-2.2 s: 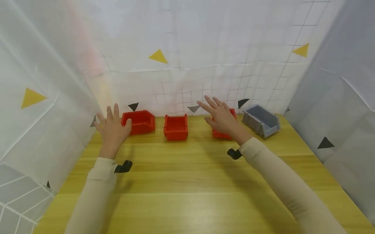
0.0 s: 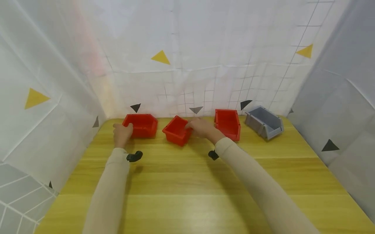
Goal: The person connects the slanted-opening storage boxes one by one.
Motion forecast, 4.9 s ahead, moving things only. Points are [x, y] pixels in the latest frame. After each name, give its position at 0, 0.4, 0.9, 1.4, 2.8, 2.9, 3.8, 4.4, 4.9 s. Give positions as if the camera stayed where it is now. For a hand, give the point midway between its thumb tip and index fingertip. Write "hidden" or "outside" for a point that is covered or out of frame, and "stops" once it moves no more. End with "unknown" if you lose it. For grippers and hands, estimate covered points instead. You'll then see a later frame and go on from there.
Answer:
red plastic storage bin: [141, 125] [141, 130] [142, 134] [145, 139] [172, 167] [173, 167] [174, 168] [175, 169] [176, 171]
red plastic storage bin: [178, 131] [177, 132] [180, 129] [186, 123] [219, 159] [220, 161] [220, 164] [220, 165] [221, 161]
left hand: [126, 125] [127, 129] [132, 132] [134, 134] [165, 153] [167, 153] [168, 153] [170, 156] [171, 156]
right hand: [191, 133] [190, 134] [190, 135] [189, 133] [209, 161] [210, 162] [225, 143] [224, 148] [226, 142]

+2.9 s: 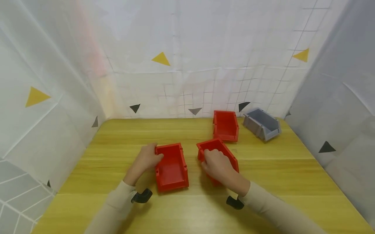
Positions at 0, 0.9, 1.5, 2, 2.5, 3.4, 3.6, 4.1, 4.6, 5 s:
red plastic storage bin: [172, 167] [173, 168] [173, 169] [175, 170] [180, 173] stops
left hand: [166, 153] [167, 153] [169, 155] [170, 156] [175, 159] stops
right hand: [208, 162] [223, 144] [222, 149] [225, 143] [222, 139] [220, 143] stops

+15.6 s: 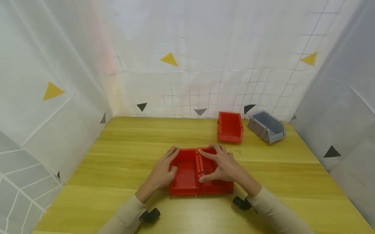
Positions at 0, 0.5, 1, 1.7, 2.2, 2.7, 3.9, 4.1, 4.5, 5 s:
red plastic storage bin: [185, 172] [183, 171] [179, 170] [179, 169] [179, 170] [179, 170] [178, 170] [178, 170] [177, 169] [174, 168]
red plastic storage bin: [216, 170] [214, 170] [210, 169] [210, 169] [210, 169] [210, 169] [210, 169] [210, 169] [207, 168] [204, 167]
left hand: [181, 157] [181, 157] [177, 155] [177, 155] [177, 154] [176, 154] [176, 155] [176, 155] [175, 154] [172, 153]
right hand: [203, 165] [202, 166] [198, 163] [210, 150] [228, 133] [237, 125] [243, 124] [243, 125] [245, 124] [247, 120]

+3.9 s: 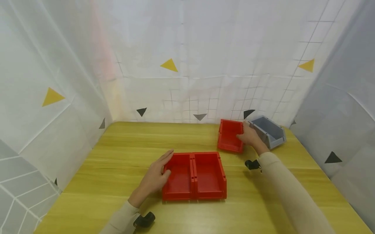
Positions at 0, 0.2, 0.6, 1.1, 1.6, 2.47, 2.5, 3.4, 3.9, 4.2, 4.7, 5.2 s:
red plastic storage bin: [178, 176] [177, 176] [176, 175] [174, 174] [173, 174] [172, 174] [172, 174] stops
red plastic storage bin: [209, 175] [209, 175] [207, 174] [205, 173] [204, 173] [203, 172] [203, 172] [201, 172] stops
red plastic storage bin: [231, 136] [231, 136] [233, 136] [234, 135] [234, 135] [233, 133] [233, 134] [234, 141] [235, 146] [235, 149] [234, 155] [233, 159]
left hand: [176, 161] [176, 161] [174, 160] [172, 159] [172, 159] [171, 158] [171, 158] [169, 157] stops
right hand: [243, 130] [243, 130] [245, 129] [246, 125] [247, 124] [245, 123] [245, 123] [247, 128] [249, 132] [248, 135] [246, 140] [245, 144]

